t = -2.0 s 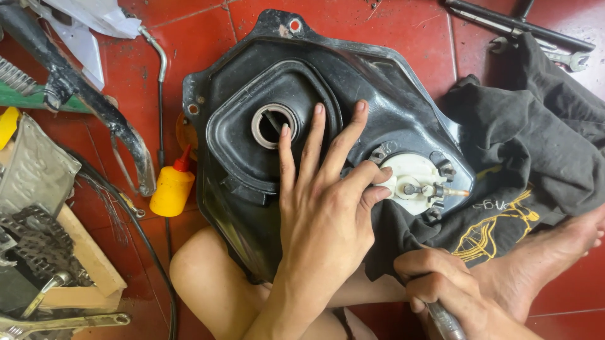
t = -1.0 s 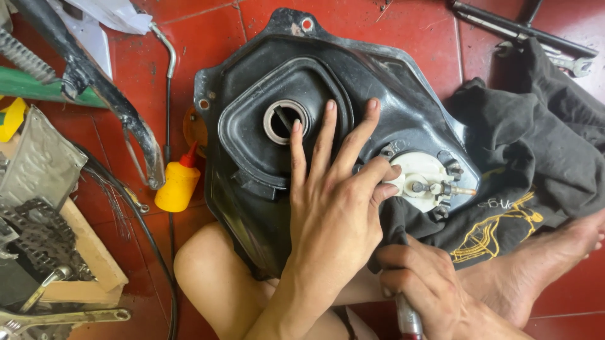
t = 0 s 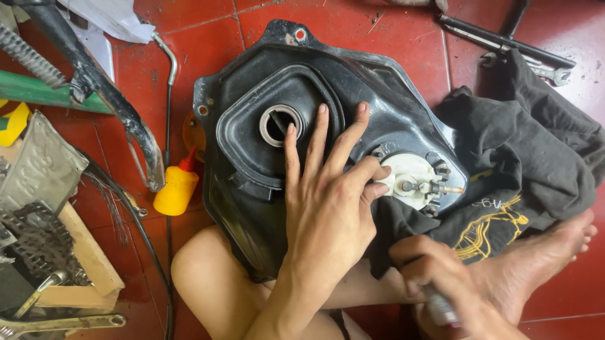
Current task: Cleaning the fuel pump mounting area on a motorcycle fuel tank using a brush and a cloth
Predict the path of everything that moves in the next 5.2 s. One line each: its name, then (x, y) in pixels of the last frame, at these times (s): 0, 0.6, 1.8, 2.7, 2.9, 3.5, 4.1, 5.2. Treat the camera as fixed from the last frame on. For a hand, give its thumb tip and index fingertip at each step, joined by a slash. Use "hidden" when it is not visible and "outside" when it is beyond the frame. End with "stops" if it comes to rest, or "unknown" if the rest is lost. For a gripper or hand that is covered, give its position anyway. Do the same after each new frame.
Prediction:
dark grey cloth with yellow print: (506, 175) (505, 171) (495, 171) (495, 170) (493, 168) (492, 171) (493, 171) (497, 174)
screwdriver with clear and red handle: (438, 304) (435, 314) (395, 313) (381, 316) (379, 314) (385, 316) (371, 313) (416, 327)
right hand: (416, 309)/(405, 291) (402, 301)/(410, 302) (372, 303)/(376, 293) (363, 302)/(363, 294) (362, 299)/(360, 291) (369, 306)/(371, 293) (356, 305)/(362, 293) (389, 313)/(392, 310)

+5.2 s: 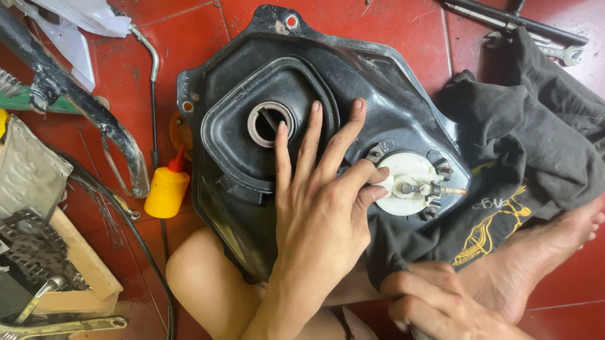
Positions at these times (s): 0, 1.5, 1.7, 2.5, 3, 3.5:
screwdriver with clear and red handle: (422, 333) (440, 327) (439, 321) (464, 321) (477, 314) (494, 332)
right hand: (393, 318)/(396, 315) (497, 193)/(451, 270) (447, 294)/(444, 265) (428, 305)/(425, 298) (519, 283)/(484, 285) (533, 330)/(526, 284)

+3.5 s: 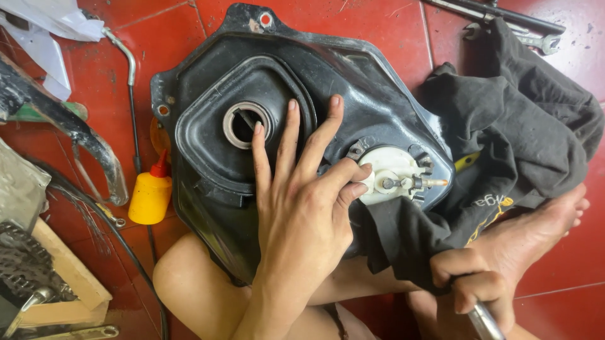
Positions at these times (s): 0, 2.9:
screwdriver with clear and red handle: (480, 316) (430, 315)
right hand: (518, 312)/(508, 268) (503, 263)/(493, 242)

